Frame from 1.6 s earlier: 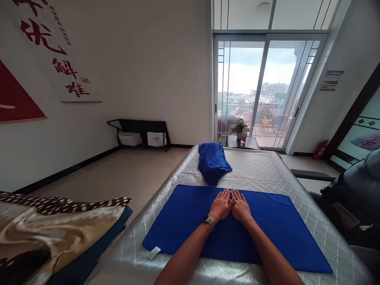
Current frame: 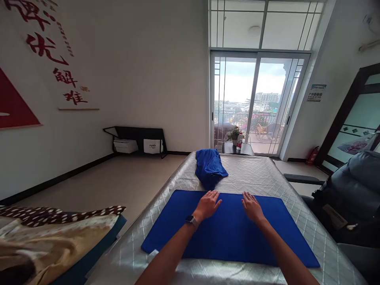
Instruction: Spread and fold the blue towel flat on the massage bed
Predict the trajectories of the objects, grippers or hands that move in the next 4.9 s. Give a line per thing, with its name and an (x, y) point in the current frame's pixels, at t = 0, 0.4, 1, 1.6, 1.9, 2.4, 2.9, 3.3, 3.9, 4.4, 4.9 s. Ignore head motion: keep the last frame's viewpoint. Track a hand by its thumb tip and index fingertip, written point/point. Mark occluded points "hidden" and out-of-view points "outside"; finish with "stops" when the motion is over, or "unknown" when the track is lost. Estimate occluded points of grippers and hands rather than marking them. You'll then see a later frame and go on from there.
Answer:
left hand: (220, 200)/(219, 192) (228, 202)/(226, 194) (191, 198)/(188, 191) (187, 191)/(179, 186) (225, 201)/(222, 193) (229, 204)/(226, 195) (182, 197)/(177, 191) (184, 194)/(176, 190) (229, 215)/(226, 204) (191, 216)/(188, 206) (177, 220)/(173, 208)
right hand: (243, 201)/(242, 193) (228, 203)/(227, 195) (262, 207)/(264, 200) (269, 202)/(269, 194) (230, 203)/(231, 194) (227, 204)/(228, 196) (274, 205)/(277, 199) (271, 204)/(273, 198) (225, 213)/(228, 203) (269, 220)/(270, 210) (284, 225)/(285, 215)

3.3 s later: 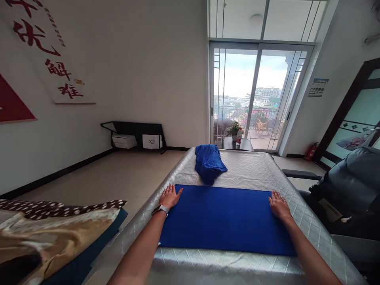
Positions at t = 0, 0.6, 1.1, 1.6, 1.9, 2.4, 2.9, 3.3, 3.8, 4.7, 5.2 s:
left hand: (184, 189)/(176, 185) (228, 208)/(225, 199) (191, 210)/(188, 200) (177, 214)/(174, 202) (221, 233)/(220, 215) (181, 232)/(182, 219) (162, 230)/(165, 216) (221, 230)/(221, 212) (194, 225)/(193, 210) (216, 215)/(214, 202) (210, 211)/(207, 200)
right hand: (269, 199)/(272, 192) (225, 207)/(227, 198) (266, 214)/(268, 204) (281, 219)/(283, 209) (230, 227)/(233, 213) (273, 233)/(275, 219) (291, 232)/(293, 222) (230, 224)/(231, 211) (248, 226)/(251, 213) (239, 212)/(241, 201) (241, 212)/(245, 201)

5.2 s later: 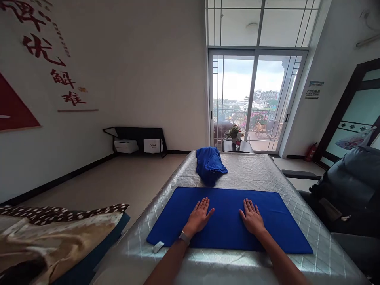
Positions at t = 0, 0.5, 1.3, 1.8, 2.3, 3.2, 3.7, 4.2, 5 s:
blue towel with white tag: (229, 217) (229, 217) (229, 217) (229, 217) (229, 217) (229, 217) (229, 217) (229, 217) (206, 218)
left hand: (212, 211)/(209, 200) (180, 206)/(174, 199) (221, 197)/(219, 189) (187, 193)/(181, 187) (199, 186)/(193, 183) (310, 254)/(308, 257) unknown
right hand: (242, 211)/(245, 201) (278, 210)/(280, 203) (225, 198)/(227, 190) (274, 197)/(278, 192) (273, 195)/(276, 194) (276, 192)/(279, 192) (277, 192)/(279, 192) (276, 191)/(279, 191) (198, 177)/(198, 176)

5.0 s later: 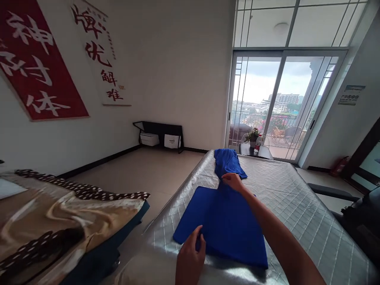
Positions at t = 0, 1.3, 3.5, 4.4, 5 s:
blue towel with white tag: (227, 224) (220, 221) (265, 225) (269, 222) (275, 234)
left hand: (201, 236)/(202, 227) (176, 232)/(180, 229) (233, 238)/(235, 238) (237, 233)/(236, 232) (241, 190)/(237, 188)
right hand: (222, 180)/(221, 179) (214, 178)/(210, 177) (266, 220)/(262, 222) (331, 276)/(320, 267) (341, 218)/(333, 211)

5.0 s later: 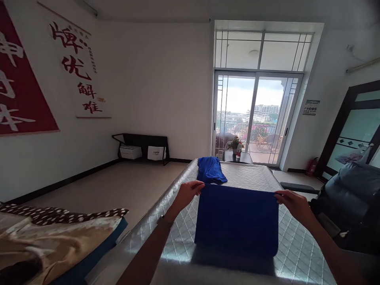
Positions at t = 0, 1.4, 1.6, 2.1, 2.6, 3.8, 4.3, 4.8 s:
left hand: (206, 184)/(205, 185) (201, 233)/(204, 233) (200, 236)/(203, 235) (199, 238)/(202, 239) (216, 233)/(221, 229) (212, 230)/(204, 218) (239, 225)/(234, 213) (225, 215)/(219, 207)
right hand: (276, 196)/(275, 194) (273, 252)/(267, 251) (274, 254)/(267, 253) (260, 238)/(258, 232) (257, 240)/(257, 226) (254, 224)/(256, 215) (253, 221)/(255, 212) (253, 221)/(255, 212)

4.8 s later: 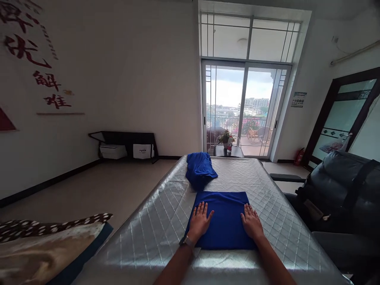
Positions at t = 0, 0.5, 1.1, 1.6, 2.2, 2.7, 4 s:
left hand: (213, 213)/(208, 204) (204, 214)/(196, 206) (204, 212)/(197, 205) (243, 202)/(240, 196) (207, 196)/(204, 189) (206, 196)/(201, 191) (228, 197)/(225, 191)
right hand: (242, 215)/(245, 206) (240, 205)/(242, 197) (238, 201)/(241, 194) (241, 203)/(241, 194) (239, 201)/(241, 194) stops

